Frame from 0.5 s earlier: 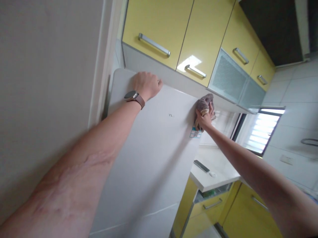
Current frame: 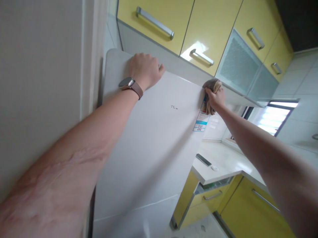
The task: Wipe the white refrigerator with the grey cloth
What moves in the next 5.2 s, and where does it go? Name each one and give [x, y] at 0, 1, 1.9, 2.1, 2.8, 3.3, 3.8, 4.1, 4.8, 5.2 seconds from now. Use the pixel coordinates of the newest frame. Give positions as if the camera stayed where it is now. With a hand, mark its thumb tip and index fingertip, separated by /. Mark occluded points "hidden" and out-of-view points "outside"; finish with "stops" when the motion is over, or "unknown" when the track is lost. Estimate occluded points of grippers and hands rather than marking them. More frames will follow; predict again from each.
left hand: [166, 65]/[156, 69] [162, 66]/[151, 65] stops

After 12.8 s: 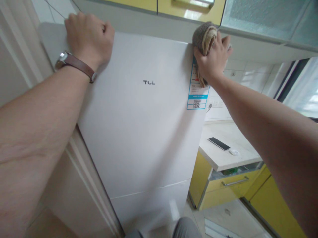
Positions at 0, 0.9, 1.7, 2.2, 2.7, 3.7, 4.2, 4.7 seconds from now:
grey cloth: [206, 45] [206, 45] [206, 45] [206, 45] [206, 45] [209, 53] [195, 118] [190, 133]
right hand: [194, 49]/[202, 37] [195, 49]/[203, 37] [195, 50]/[203, 34] [194, 50]/[202, 36] [195, 49]/[204, 35] [197, 74]/[205, 50] [185, 130]/[186, 117] [185, 142]/[181, 133]

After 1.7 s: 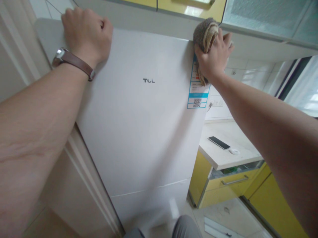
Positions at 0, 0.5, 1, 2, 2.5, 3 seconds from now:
grey cloth: [207, 42] [207, 42] [207, 42] [210, 51] [195, 117] [190, 132]
left hand: [105, 21]/[101, 26] [104, 20]/[101, 26] [104, 20]/[101, 25] [104, 17]/[103, 27] [108, 15]/[104, 31] [107, 18]/[104, 32]
right hand: [195, 47]/[204, 31] [195, 47]/[203, 33] [195, 47]/[204, 32] [198, 72]/[206, 47] [185, 130]/[186, 116] [185, 141]/[181, 132]

